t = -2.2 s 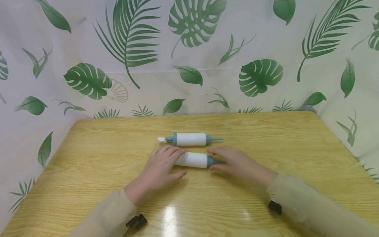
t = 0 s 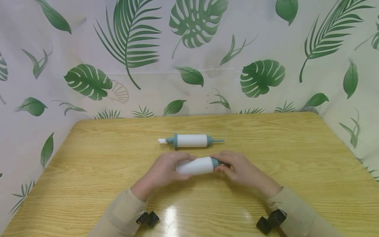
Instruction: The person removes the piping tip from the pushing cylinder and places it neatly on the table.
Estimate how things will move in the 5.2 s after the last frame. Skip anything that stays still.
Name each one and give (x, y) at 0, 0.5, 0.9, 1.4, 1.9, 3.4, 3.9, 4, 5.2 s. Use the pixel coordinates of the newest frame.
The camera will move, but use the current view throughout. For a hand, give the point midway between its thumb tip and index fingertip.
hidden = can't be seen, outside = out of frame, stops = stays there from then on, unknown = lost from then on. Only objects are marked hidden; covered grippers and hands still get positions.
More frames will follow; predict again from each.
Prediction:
long teal piping tip: (221, 163) (224, 161) (225, 162) (226, 164) (227, 165) (226, 165) (227, 165) (226, 166) (222, 171)
teal screw ring: (215, 163) (215, 162) (215, 164) (216, 165) (216, 165) (217, 165) (217, 165) (217, 165) (211, 170)

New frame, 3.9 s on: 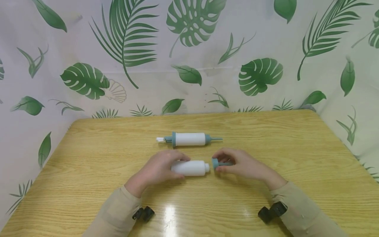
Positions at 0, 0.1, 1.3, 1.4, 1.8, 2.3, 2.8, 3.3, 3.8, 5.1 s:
long teal piping tip: (225, 164) (225, 165) (220, 169) (220, 170) (218, 171) (212, 170) (211, 167) (208, 171) (201, 172) (210, 166)
teal screw ring: (216, 163) (215, 164) (210, 169) (209, 169) (207, 171) (203, 169) (202, 167) (205, 170) (207, 172) (228, 161)
left hand: (194, 165) (193, 166) (205, 166) (207, 167) (210, 170) (206, 166) (206, 164) (208, 167) (209, 169) (211, 163)
right hand: (218, 159) (218, 160) (214, 165) (213, 166) (212, 168) (215, 164) (217, 164) (214, 165) (213, 169) (229, 159)

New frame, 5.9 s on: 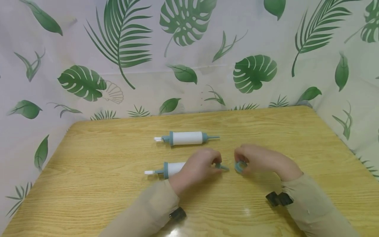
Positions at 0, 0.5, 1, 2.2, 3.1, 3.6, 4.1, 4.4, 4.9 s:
teal screw ring: (205, 138) (205, 138) (205, 138) (205, 138) (203, 138) (197, 134) (198, 137) (199, 135) (202, 135)
left hand: (224, 164) (221, 167) (221, 167) (182, 132) (183, 138) stops
right hand: (242, 164) (242, 168) (240, 167) (218, 145) (206, 139) (200, 135) (200, 139) (201, 136) (203, 136)

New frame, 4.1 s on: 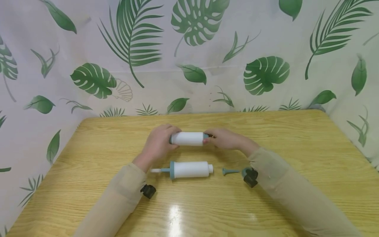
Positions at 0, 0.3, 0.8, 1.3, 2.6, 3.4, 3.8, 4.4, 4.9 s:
teal screw ring: (205, 138) (207, 136) (210, 136) (208, 136) (210, 139) (210, 141) (212, 142) (212, 141) (215, 141)
left hand: (187, 137) (187, 138) (190, 138) (189, 137) (189, 140) (190, 142) (191, 143) (190, 144) (187, 146)
right hand: (208, 140) (208, 137) (211, 137) (211, 135) (212, 140) (212, 141) (214, 143) (214, 142) (218, 142)

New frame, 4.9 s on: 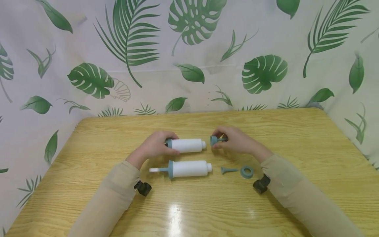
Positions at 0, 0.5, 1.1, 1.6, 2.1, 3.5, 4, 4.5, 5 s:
white piping cylinder with plunger: (185, 145) (185, 143) (188, 119) stops
long teal piping tip: (221, 140) (222, 142) (220, 143) (217, 145) (215, 146) (203, 144) (205, 140) (214, 134) (223, 139)
teal screw ring: (214, 140) (214, 142) (210, 144) (206, 146) (205, 147) (209, 144) (218, 138) (234, 131) (241, 141)
left hand: (186, 145) (186, 140) (188, 140) (204, 142) (210, 146) (210, 142) (205, 139) (214, 134) (224, 139)
right hand: (216, 141) (217, 141) (213, 143) (210, 144) (209, 145) (214, 144) (222, 137) (236, 130) (241, 138)

